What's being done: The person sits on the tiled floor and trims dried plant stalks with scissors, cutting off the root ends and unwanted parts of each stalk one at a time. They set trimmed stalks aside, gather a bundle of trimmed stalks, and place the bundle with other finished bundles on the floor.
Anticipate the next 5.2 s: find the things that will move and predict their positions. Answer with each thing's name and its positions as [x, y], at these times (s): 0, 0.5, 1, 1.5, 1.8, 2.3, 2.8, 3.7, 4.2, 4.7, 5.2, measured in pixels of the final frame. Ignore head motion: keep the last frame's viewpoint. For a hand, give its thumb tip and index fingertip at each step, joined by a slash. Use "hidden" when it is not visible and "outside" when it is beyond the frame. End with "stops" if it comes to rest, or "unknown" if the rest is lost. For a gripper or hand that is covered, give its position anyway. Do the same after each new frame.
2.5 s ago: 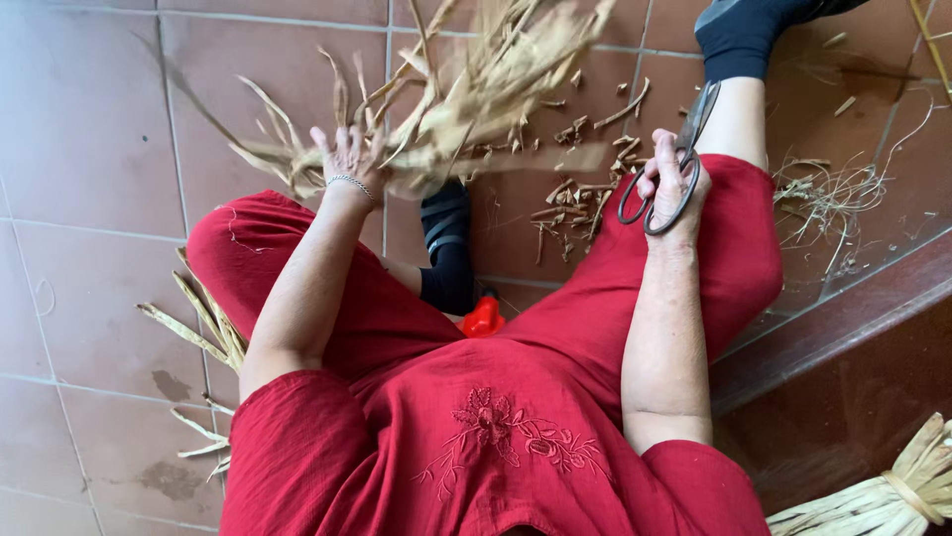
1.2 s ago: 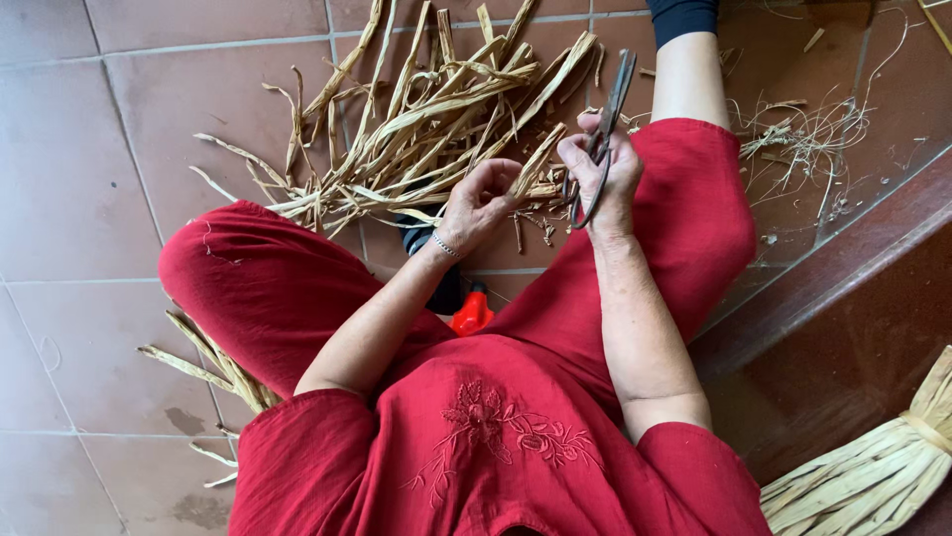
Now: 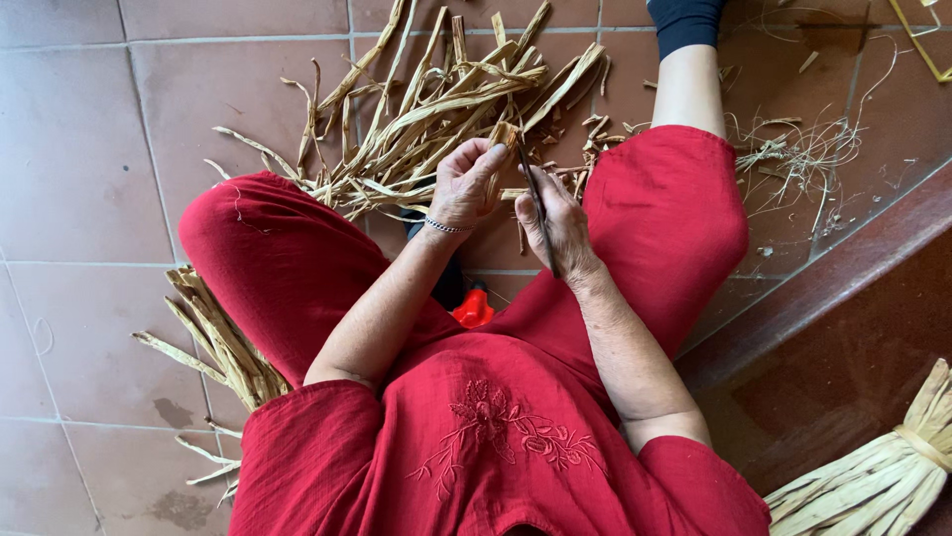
metal scissors: [535, 201] [532, 214] [534, 215] [533, 217] [532, 215] [532, 219] [534, 218] [641, 185] [619, 190] [590, 183] [555, 213]
bunch of trimmed dried stalks: [500, 149] [505, 157] [503, 158] [502, 163] [502, 162] [500, 164] [501, 166] [483, 207] [519, 183] [525, 187] [502, 169]
left hand: [497, 149]/[500, 151] [505, 157]/[504, 164] [503, 157]/[504, 163] [504, 163]/[502, 173] [503, 158]/[504, 165] [502, 159]/[500, 167] [507, 167]/[504, 178] [534, 202]/[536, 198] [542, 186]/[537, 180] [543, 194]/[541, 184] [523, 166]/[522, 165]
right hand: [521, 199]/[529, 165] [511, 208]/[527, 177] [521, 205]/[525, 180] [521, 205]/[523, 198] [522, 207]/[521, 195] [520, 208]/[525, 206] [522, 202]/[525, 206] [688, 168]/[620, 167] [619, 168]/[595, 175] [568, 182]/[565, 186] [542, 204]/[540, 183]

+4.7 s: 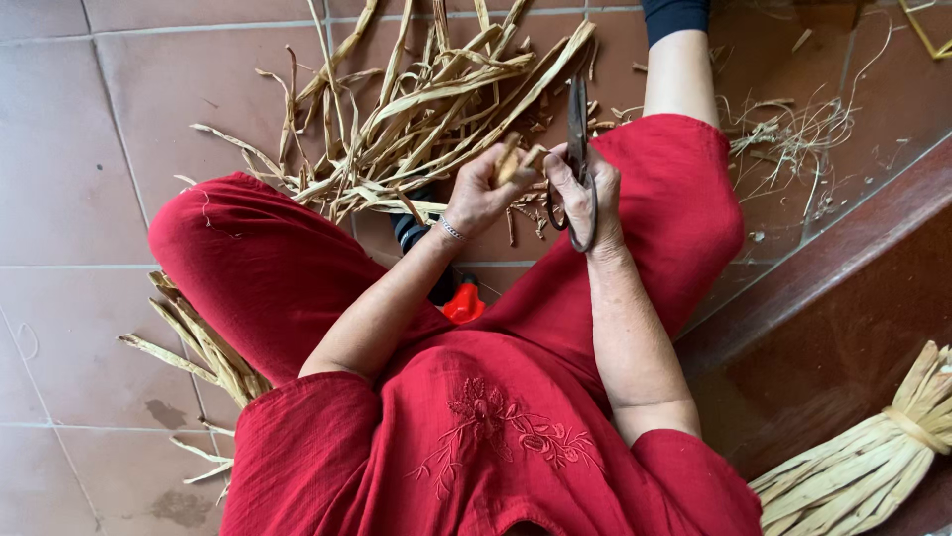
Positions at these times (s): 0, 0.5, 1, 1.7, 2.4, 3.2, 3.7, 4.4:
metal scissors: [576, 161] [539, 193] [534, 199] [609, 163] [618, 151] [548, 177] [541, 192] [561, 169]
bunch of trimmed dried stalks: [509, 167] [484, 148] [482, 150] [465, 138] [509, 196] [483, 140] [484, 145] [476, 147]
left hand: [528, 174]/[526, 163] [506, 145]/[505, 144] [506, 156]/[508, 156] [492, 142]/[473, 125] [512, 202]/[500, 203] [506, 130]/[505, 136] [514, 145]/[511, 147] [500, 148]/[501, 164]
right hand: [553, 160]/[550, 164] [524, 184]/[524, 163] [521, 186]/[527, 181] [630, 141]/[581, 159] [588, 130]/[592, 137] [527, 169]/[525, 157] [530, 175]/[529, 175] [567, 155]/[539, 173]

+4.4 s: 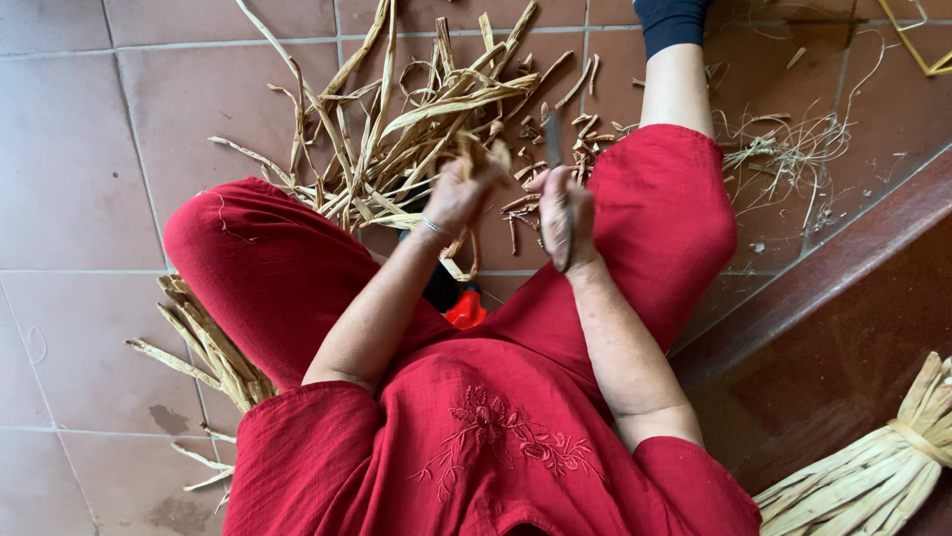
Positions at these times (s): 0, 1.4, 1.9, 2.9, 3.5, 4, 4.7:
metal scissors: [558, 182] [613, 159] [562, 177] [534, 199] [534, 197] [551, 185] [629, 180]
bunch of trimmed dried stalks: [476, 161] [488, 173] [487, 151] [480, 154] [482, 160] [484, 165] [452, 182]
left hand: [499, 161]/[500, 177] [506, 189]/[511, 178] [513, 149]/[520, 145] [508, 146]/[509, 158] [517, 157]/[513, 171] [520, 174]/[517, 180] [516, 176]/[515, 168]
right hand: [563, 169]/[537, 186] [565, 158]/[582, 141] [550, 165]/[536, 157] [523, 185]/[523, 169] [527, 184]/[527, 179] [560, 166]/[537, 179] [670, 161]/[609, 164]

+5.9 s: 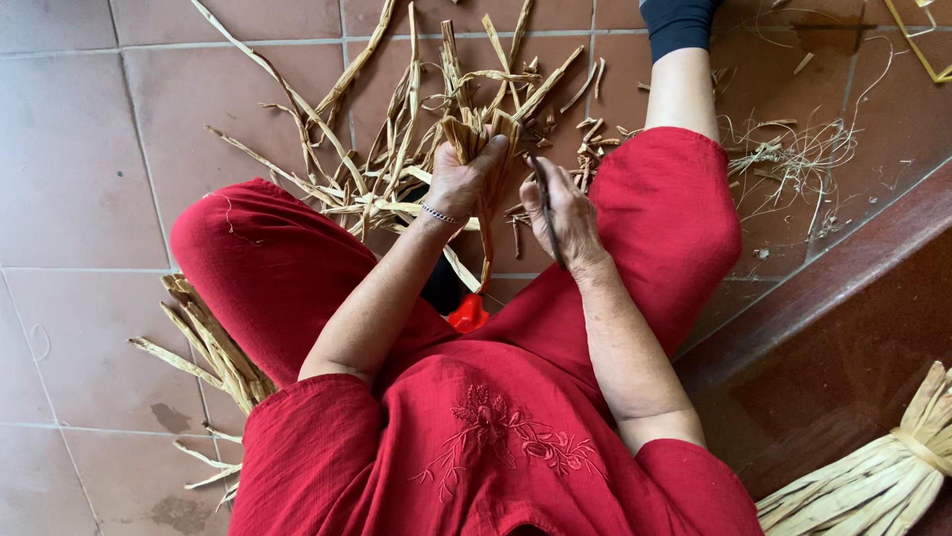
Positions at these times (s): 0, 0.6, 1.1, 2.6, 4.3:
metal scissors: [544, 205] [536, 209] [535, 208] [582, 170] hidden
bunch of trimmed dried stalks: [476, 156] [480, 164] [483, 169] [525, 171] hidden
left hand: [501, 141]/[503, 139] [504, 147]/[502, 145] [512, 161]/[512, 159] [557, 225]/[554, 133] [564, 107]/[594, 65]
right hand: [529, 186]/[538, 158] [516, 195]/[532, 179] [520, 189]/[532, 178] [551, 169]/[553, 155] unknown

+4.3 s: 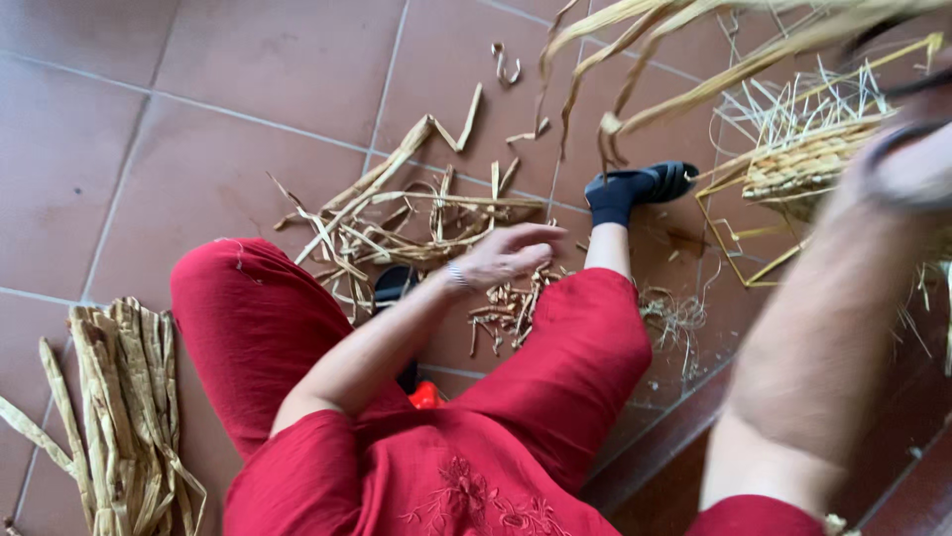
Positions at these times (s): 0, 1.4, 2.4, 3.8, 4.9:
metal scissors: hidden [486, 335] [515, 285] [576, 282] [540, 291]
bunch of trimmed dried stalks: hidden [356, 196] [383, 197] [424, 284] [437, 351]
left hand: [537, 251]/[552, 231] outside/[243, 12] [409, 200]/[416, 198] [426, 307]/[435, 301] [441, 363]/[461, 353]

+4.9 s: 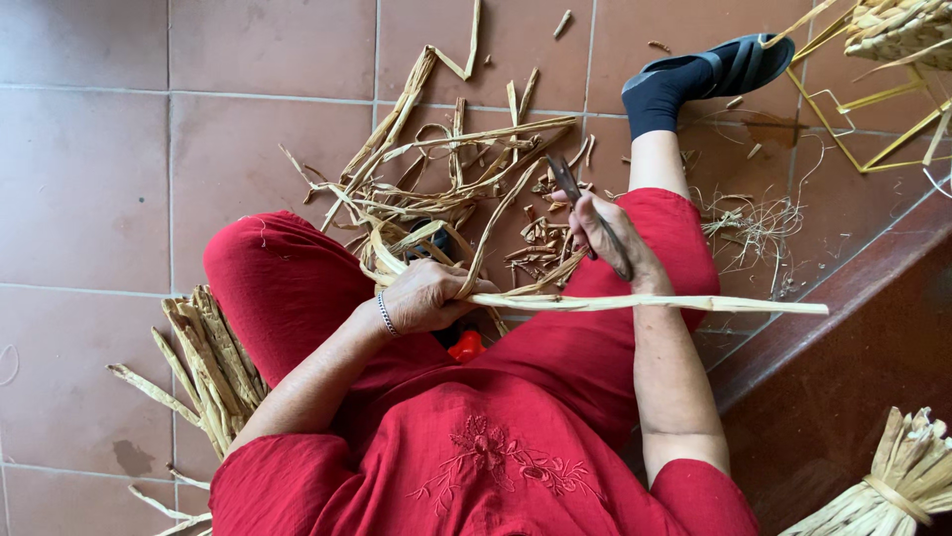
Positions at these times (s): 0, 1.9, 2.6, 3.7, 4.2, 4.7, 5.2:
metal scissors: [583, 211] [606, 183] [582, 171] [558, 204] [551, 232] [558, 211] [572, 207]
bunch of trimmed dried stalks: [469, 295] [29, 366] [269, 495] [210, 371] stops
bent zigzag dried stalk: [405, 101] [405, 101] [405, 101] [405, 101] [405, 101] [475, 93] [539, 224]
left hand: [476, 306]/[496, 293] outside outside/[243, 522] [337, 183]/[326, 163] [420, 136]/[395, 92] [455, 135]/[451, 135] [511, 254]/[512, 247]
right hand: [586, 203]/[558, 201] [618, 119]/[580, 152] [565, 108]/[558, 144] [541, 183]/[538, 196] [533, 221]/[537, 224] [549, 197]/[532, 205] [542, 211]/[545, 196]

